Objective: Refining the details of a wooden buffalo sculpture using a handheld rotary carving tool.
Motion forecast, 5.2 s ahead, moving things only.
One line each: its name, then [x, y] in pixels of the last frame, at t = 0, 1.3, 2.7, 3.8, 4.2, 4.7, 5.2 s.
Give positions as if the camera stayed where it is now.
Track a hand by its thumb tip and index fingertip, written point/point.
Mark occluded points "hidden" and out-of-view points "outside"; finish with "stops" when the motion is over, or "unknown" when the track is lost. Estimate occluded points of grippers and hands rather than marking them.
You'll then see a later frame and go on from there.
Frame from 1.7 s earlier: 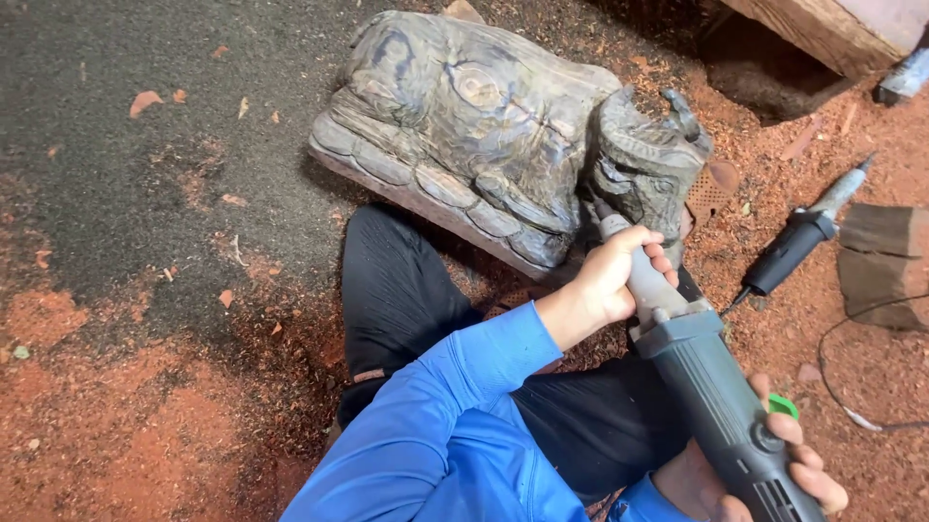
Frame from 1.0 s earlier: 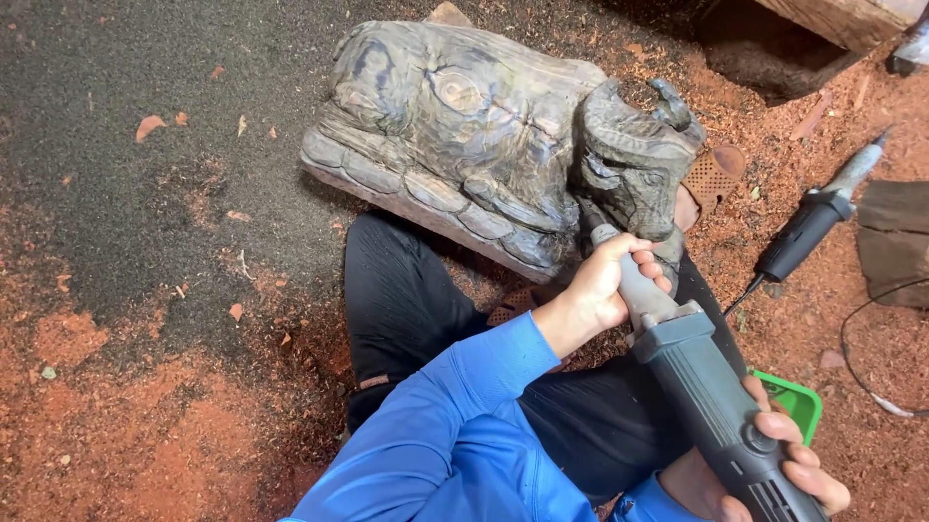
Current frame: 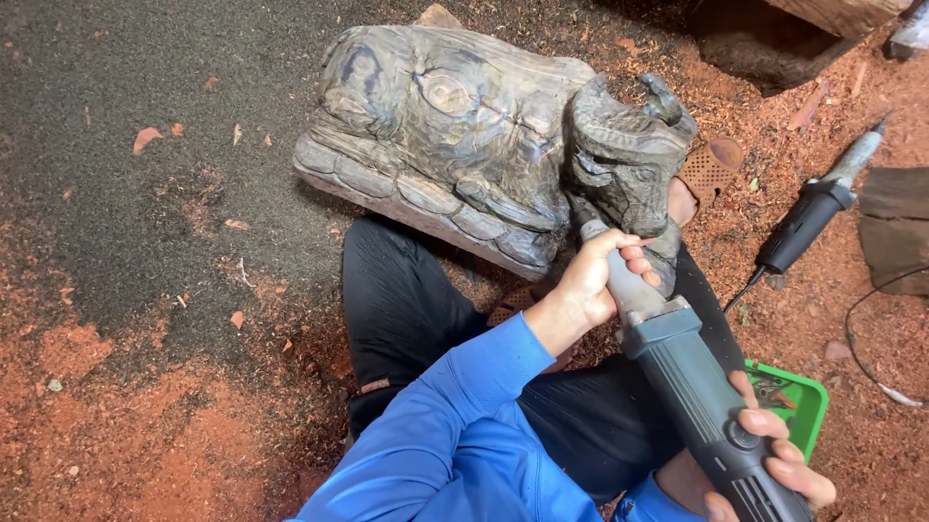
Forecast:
gray and teal rotary carving tool: [684, 365] [694, 368] [684, 377] [652, 379] [648, 378] stops
left hand: [628, 237]/[638, 238] [637, 239]/[647, 237] [634, 242]/[664, 239] stops
right hand: [708, 486]/[785, 473] [718, 486]/[796, 471] [700, 500]/[770, 480] [642, 488]/[714, 478] [638, 484]/[704, 477] [634, 480]/[698, 475] [633, 476]/[694, 475]

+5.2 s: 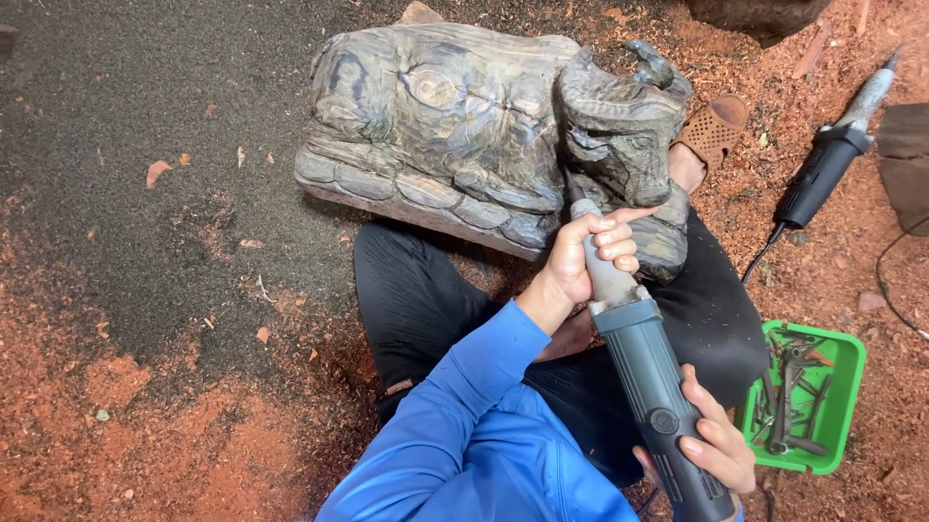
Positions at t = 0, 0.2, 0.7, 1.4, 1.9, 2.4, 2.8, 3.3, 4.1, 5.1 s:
gray and teal rotary carving tool: [642, 352] [641, 352] [645, 355] [648, 356] [653, 356] [659, 356] [670, 353] [665, 353] [502, 396] [472, 378]
left hand: [604, 223]/[651, 207] [604, 223]/[652, 207] [607, 225]/[653, 210] [609, 224]/[650, 211] [621, 219]/[653, 210] [624, 223]/[656, 207] [623, 222]/[653, 208] [618, 221]/[649, 213] [438, 305]/[468, 253] [396, 298]/[411, 260]
right hand: [640, 451]/[698, 445] [640, 447]/[696, 444] [639, 450]/[699, 447] [643, 454]/[707, 446] [645, 456]/[713, 451] [653, 462]/[719, 453] [669, 466]/[742, 443] [665, 463]/[740, 439] [624, 248]/[617, 237] [594, 173]/[593, 169]

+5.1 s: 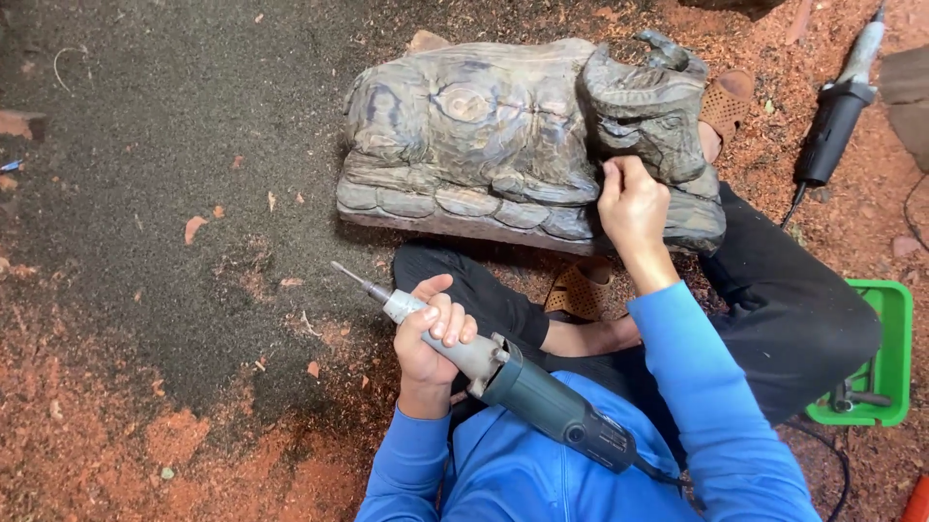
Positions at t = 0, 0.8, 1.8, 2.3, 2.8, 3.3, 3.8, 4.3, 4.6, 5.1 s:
gray and teal rotary carving tool: [520, 384] [693, 363] [704, 333] [733, 325] [728, 299] [732, 297] [733, 300] stops
left hand: [435, 314]/[446, 276] [657, 241]/[664, 240] [665, 213]/[673, 217] [673, 208]/[689, 202] [654, 197]/[680, 189] [658, 196]/[679, 188] [662, 199]/[685, 188] stops
right hand: [610, 171]/[608, 167] [756, 485]/[748, 391] [763, 456]/[755, 361] [801, 461]/[792, 369] [822, 435]/[795, 332] [829, 438]/[802, 337] [825, 441]/[801, 337] [820, 447]/[804, 347] [820, 447]/[804, 347] [840, 448]/[810, 342]

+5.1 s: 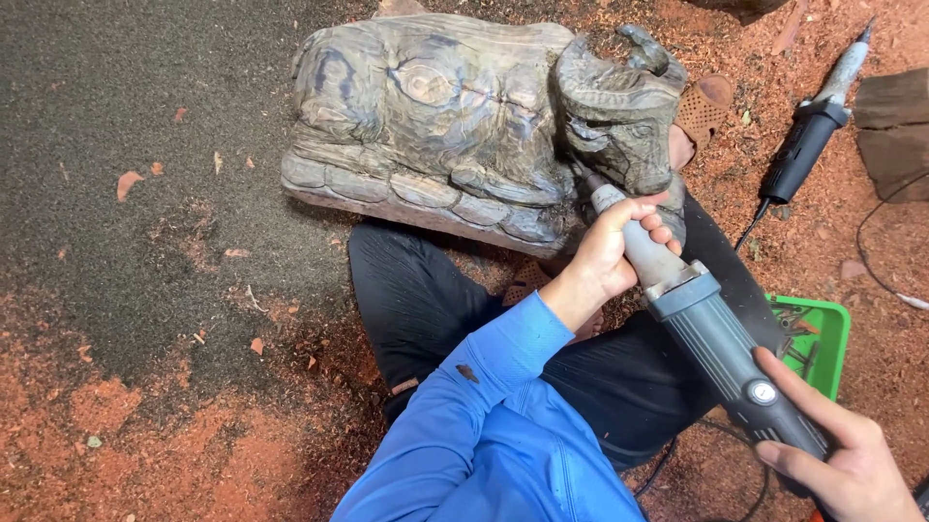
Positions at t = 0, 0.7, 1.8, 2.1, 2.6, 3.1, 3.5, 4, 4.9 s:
gray and teal rotary carving tool: [700, 319] [693, 319] [687, 321] [677, 329] [679, 334] [675, 333] [674, 332] [670, 330] [698, 320]
right hand: [772, 464]/[758, 361] [761, 467]/[753, 365] [748, 471]/[743, 368] [730, 471]/[725, 377] [722, 472]/[728, 383] [716, 467]/[724, 383] [714, 464]/[724, 382] [712, 461]/[720, 377] [765, 469]/[757, 366]

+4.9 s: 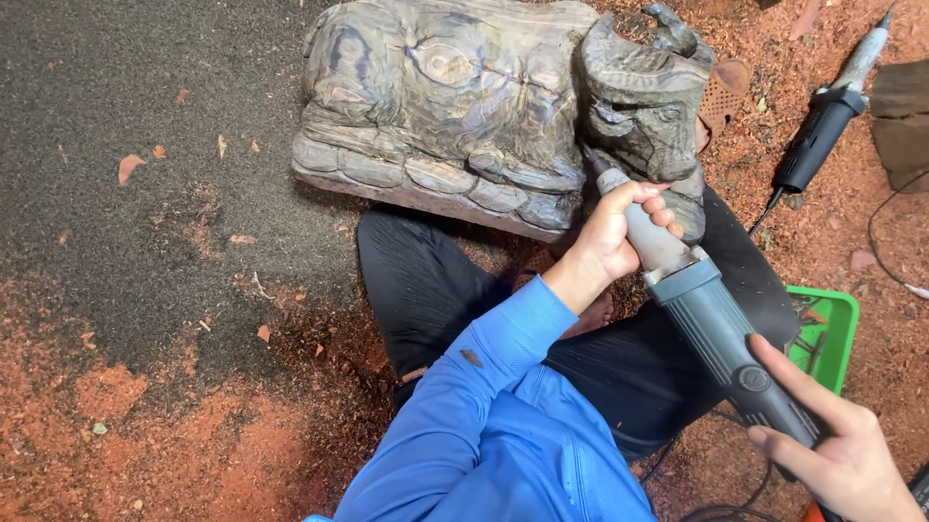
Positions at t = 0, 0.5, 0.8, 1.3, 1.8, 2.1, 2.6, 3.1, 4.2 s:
gray and teal rotary carving tool: [700, 304] [704, 300] [704, 302] [705, 311] [713, 304] [712, 303] [713, 299] [713, 299] [724, 290]
left hand: [646, 188]/[658, 185] [646, 188]/[659, 181] [647, 191]/[662, 179] [656, 195]/[667, 188] [663, 187]/[666, 192] [661, 188]/[670, 181] [662, 188]/[671, 180] [661, 187]/[674, 176] [670, 183]/[682, 178]
right hand: [763, 450]/[756, 349] [777, 446]/[762, 342] [778, 447]/[763, 346] [762, 453]/[763, 360] [776, 446]/[776, 353] [778, 445]/[776, 351] [775, 446]/[775, 349] [779, 443]/[774, 346] [799, 438]/[795, 339]

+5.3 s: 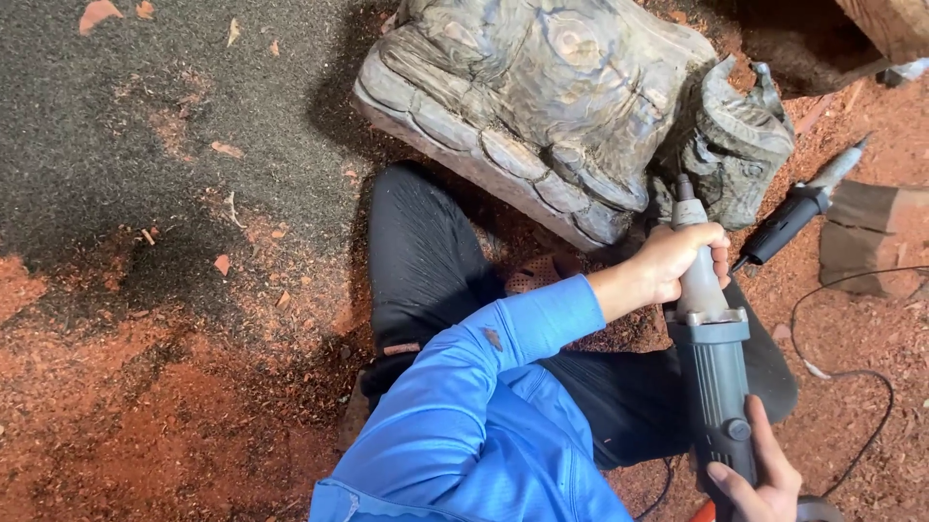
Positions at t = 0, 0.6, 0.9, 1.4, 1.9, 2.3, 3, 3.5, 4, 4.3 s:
gray and teal rotary carving tool: [713, 355] [714, 355] [710, 351] [713, 352] [702, 353] [708, 354] [658, 388] [615, 322] [614, 285] [609, 286]
left hand: [720, 241]/[720, 251] [716, 240]/[714, 253] [719, 239]/[719, 249] [716, 239]/[715, 251] [717, 241]/[717, 251] [708, 242]/[707, 256] [696, 294]/[698, 294] [659, 232]/[651, 234] [670, 201]/[656, 209] [667, 205]/[654, 218]
right hand: [717, 478]/[751, 407] [727, 481]/[756, 405] [715, 475]/[747, 401] [728, 478]/[754, 403] [699, 472]/[738, 398] [722, 477]/[751, 403] [642, 499]/[665, 412] [604, 421]/[572, 355] [595, 383]/[564, 331] [579, 382]/[548, 323]

